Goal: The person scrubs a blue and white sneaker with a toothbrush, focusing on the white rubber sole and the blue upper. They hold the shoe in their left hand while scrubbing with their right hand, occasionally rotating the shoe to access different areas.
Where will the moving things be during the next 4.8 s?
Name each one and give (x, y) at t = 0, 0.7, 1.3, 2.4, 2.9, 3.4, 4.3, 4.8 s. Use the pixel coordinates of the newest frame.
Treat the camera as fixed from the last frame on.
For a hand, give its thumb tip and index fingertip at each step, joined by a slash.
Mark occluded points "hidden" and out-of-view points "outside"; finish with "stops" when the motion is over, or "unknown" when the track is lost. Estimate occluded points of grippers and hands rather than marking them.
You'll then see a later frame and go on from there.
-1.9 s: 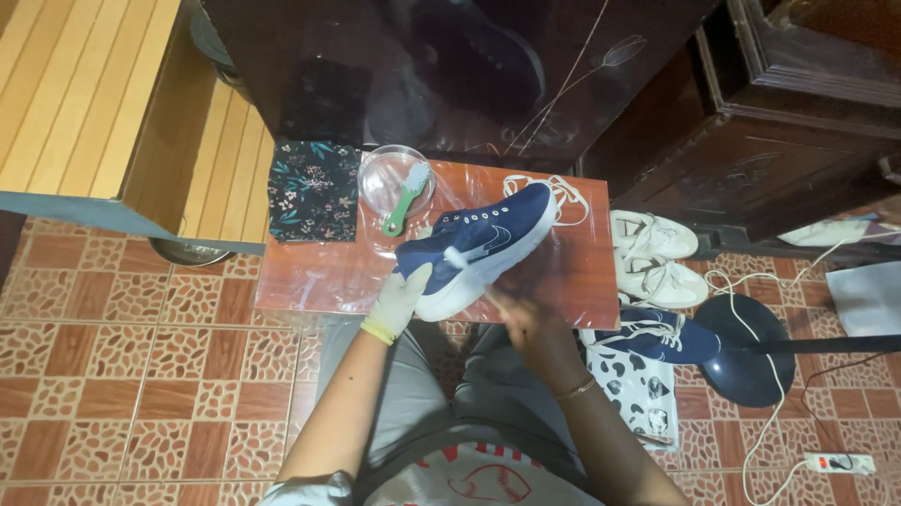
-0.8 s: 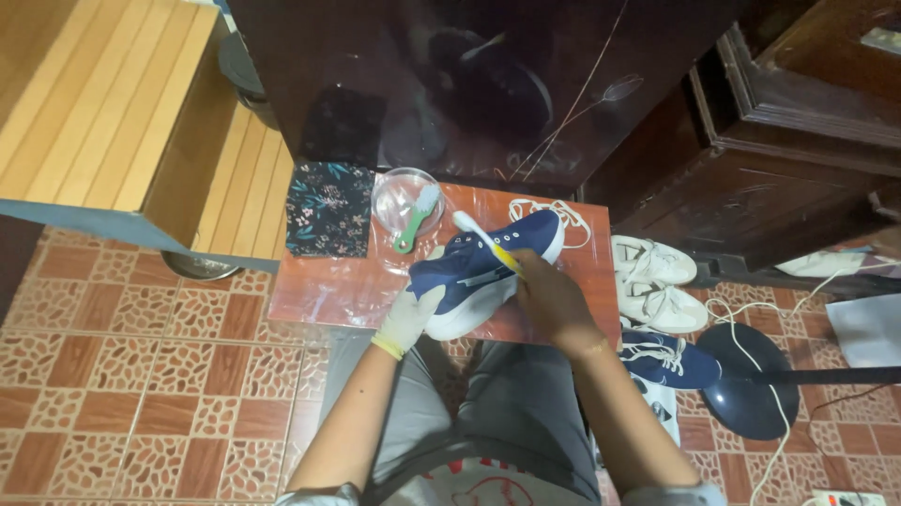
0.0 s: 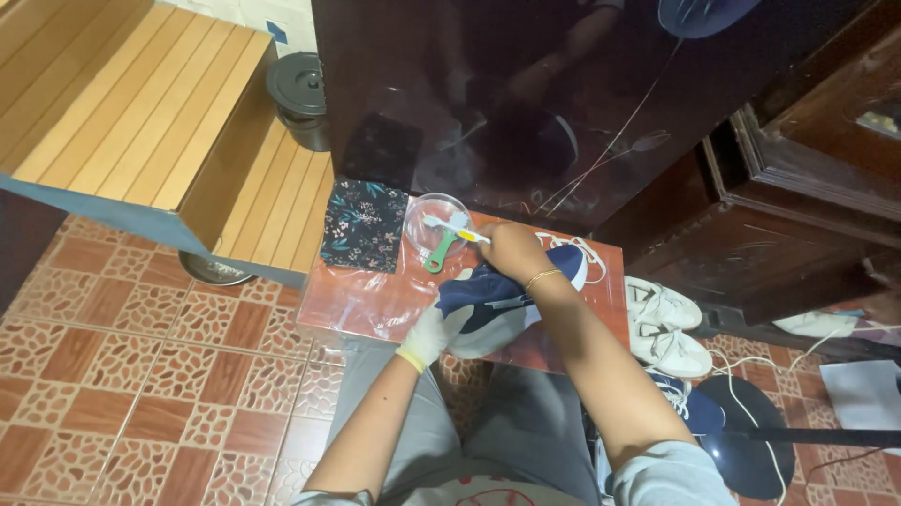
unlaced navy sneaker with white sole: (498, 297) (499, 298) (525, 302) (534, 320) (522, 312) (527, 316) (535, 322) (519, 327)
white and yellow toothbrush: (462, 231) (486, 234) (521, 342) (528, 353) (538, 333) (524, 346) (533, 339) (537, 262)
left hand: (463, 310)/(463, 296) (471, 305)/(467, 287) (486, 312)/(468, 278) (531, 362)/(500, 276) (511, 349)/(485, 270) (517, 353)/(494, 271) (538, 365)/(516, 283) (516, 372)/(488, 288)
right hand: (480, 243)/(476, 237) (502, 253)/(501, 247) (543, 382)/(531, 354) (561, 390)/(552, 375) (562, 380)/(551, 362) (557, 378)/(540, 358) (567, 379)/(545, 359) (552, 289)/(541, 264)

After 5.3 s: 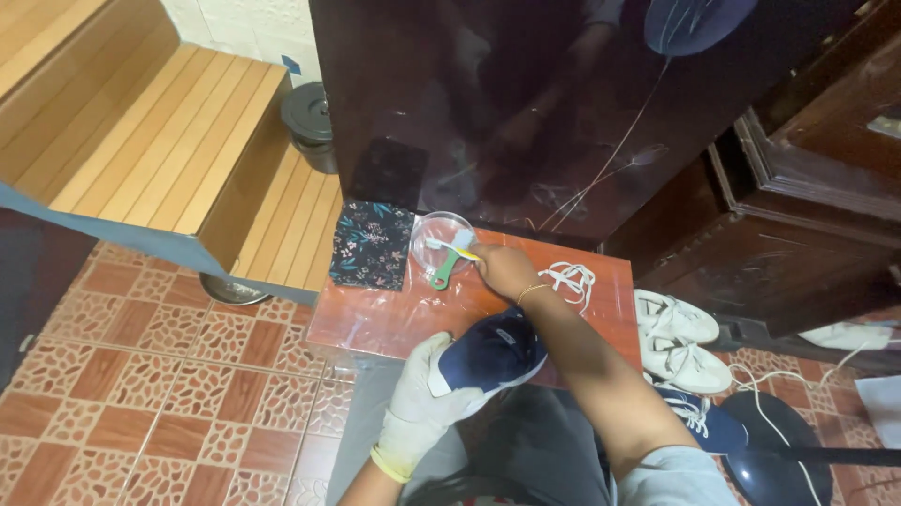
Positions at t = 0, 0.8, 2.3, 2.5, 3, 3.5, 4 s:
unlaced navy sneaker with white sole: (491, 351) (510, 329) stops
white and yellow toothbrush: (460, 250) (539, 351) (523, 365) (544, 353) (523, 370) (508, 380) (532, 354)
left hand: (478, 394)/(441, 336) (512, 365)/(473, 326) (518, 368)/(470, 326) (515, 363)/(471, 332) (503, 369)/(448, 315) (502, 360)/(466, 329) (501, 364)/(448, 314)
right hand: (479, 259)/(466, 252) (557, 383)/(558, 364) (557, 395)/(545, 386) (566, 393)/(557, 390) (557, 397)/(540, 378) (547, 402)/(533, 391) (561, 383)/(545, 362)

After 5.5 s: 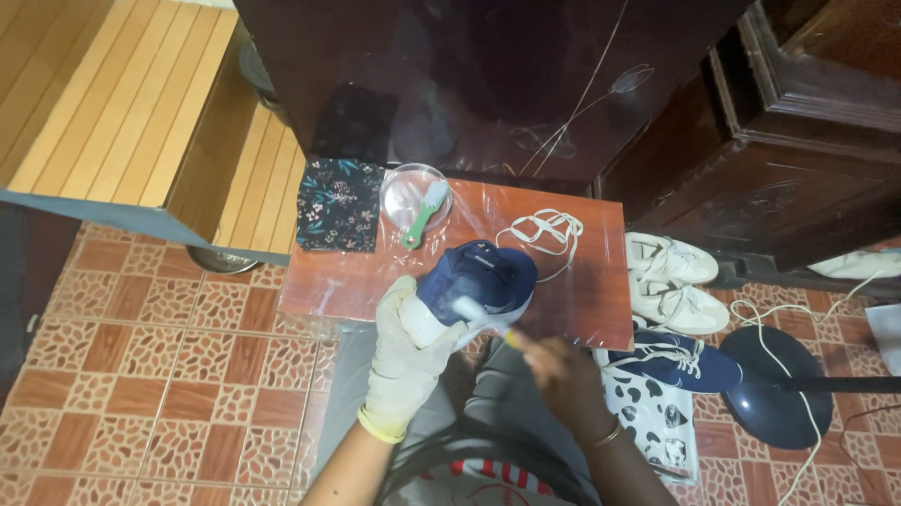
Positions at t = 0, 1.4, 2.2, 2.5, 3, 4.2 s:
unlaced navy sneaker with white sole: (473, 288) (473, 297) (463, 304) (462, 310) (458, 311) (474, 314)
white and yellow toothbrush: (498, 327) (521, 365) (514, 266) (450, 201) (441, 205) (534, 356)
left hand: (464, 332)/(411, 282) (431, 341)/(450, 299) (421, 348)/(420, 280) (414, 342)/(437, 303) (416, 347)/(432, 298) (451, 370)/(449, 295)
right hand: (532, 356)/(513, 336) (564, 376)/(542, 359) (521, 304)/(526, 277) (470, 216)/(463, 204) (466, 211)/(454, 206) (589, 377)/(565, 360)

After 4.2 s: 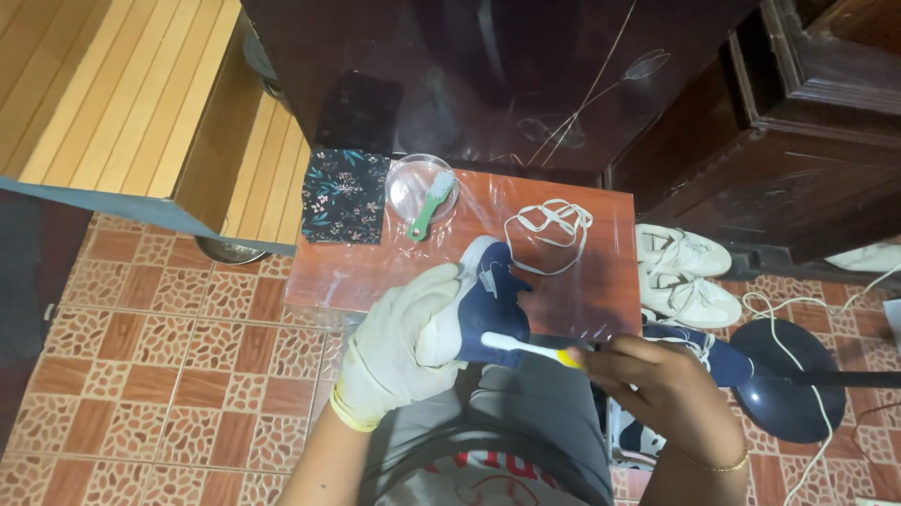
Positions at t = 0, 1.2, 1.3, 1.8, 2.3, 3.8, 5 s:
unlaced navy sneaker with white sole: (481, 309) (484, 310) (484, 312) (489, 318) (454, 316) (471, 283) (464, 283)
white and yellow toothbrush: (542, 351) (529, 352) (533, 327) (533, 315) (538, 292) (507, 291) (443, 204)
left hand: (458, 366)/(456, 289) (459, 369)/(461, 296) (460, 369)/(459, 298) (463, 382)/(468, 311) (434, 376)/(432, 296) (398, 329)/(405, 278) (449, 317)/(408, 265)
right hand: (599, 373)/(574, 356) (594, 357)/(577, 358) (601, 342)/(593, 346) (578, 333)/(562, 318) (557, 316)/(549, 300) (518, 316)/(509, 293) (469, 223)/(457, 212)

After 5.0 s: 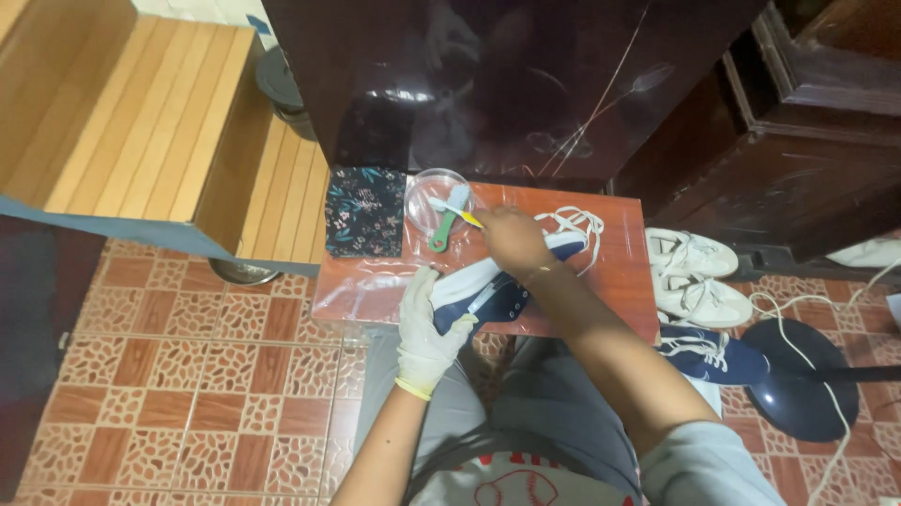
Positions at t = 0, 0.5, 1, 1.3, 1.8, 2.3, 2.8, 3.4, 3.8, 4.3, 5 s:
unlaced navy sneaker with white sole: (489, 287) (492, 283) (502, 261) stops
white and yellow toothbrush: (462, 214) (482, 210) (489, 307) (492, 300) (488, 305) (504, 289) (486, 312) (515, 288) (513, 285) (508, 273) (500, 308)
right hand: (488, 230)/(474, 221) (503, 227)/(492, 215) (513, 335)/(495, 308) (519, 337)/(498, 310) (520, 338)/(498, 310) (530, 326)/(510, 303) (516, 338)/(495, 315) (529, 320)/(520, 307) (526, 318)/(517, 301) (524, 308)/(514, 290) (516, 323)/(501, 304)

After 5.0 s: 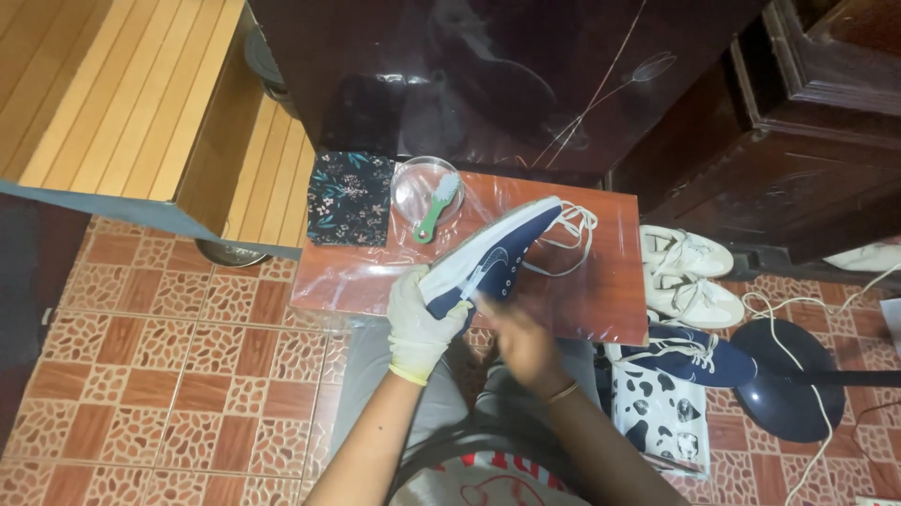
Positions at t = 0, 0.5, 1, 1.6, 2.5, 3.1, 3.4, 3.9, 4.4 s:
unlaced navy sneaker with white sole: (486, 260) (486, 259) (485, 259) (484, 258) (457, 276) (460, 278) stops
white and yellow toothbrush: (483, 305) (498, 282) (461, 307) (489, 285) (528, 256) (519, 264) (543, 260) (529, 275) (566, 250)
left hand: (466, 306)/(423, 268) (467, 305)/(423, 267) (467, 308)/(425, 270) (468, 306)/(423, 268) (429, 316)/(395, 272) (432, 316)/(401, 274) stops
right hand: (498, 322)/(484, 301) (513, 318)/(508, 309) (487, 333)/(471, 314) (510, 315)/(501, 305) (552, 293)/(537, 266) (530, 272)/(551, 280) (559, 290)/(550, 257) (550, 302)/(543, 274) (570, 287)/(568, 261)

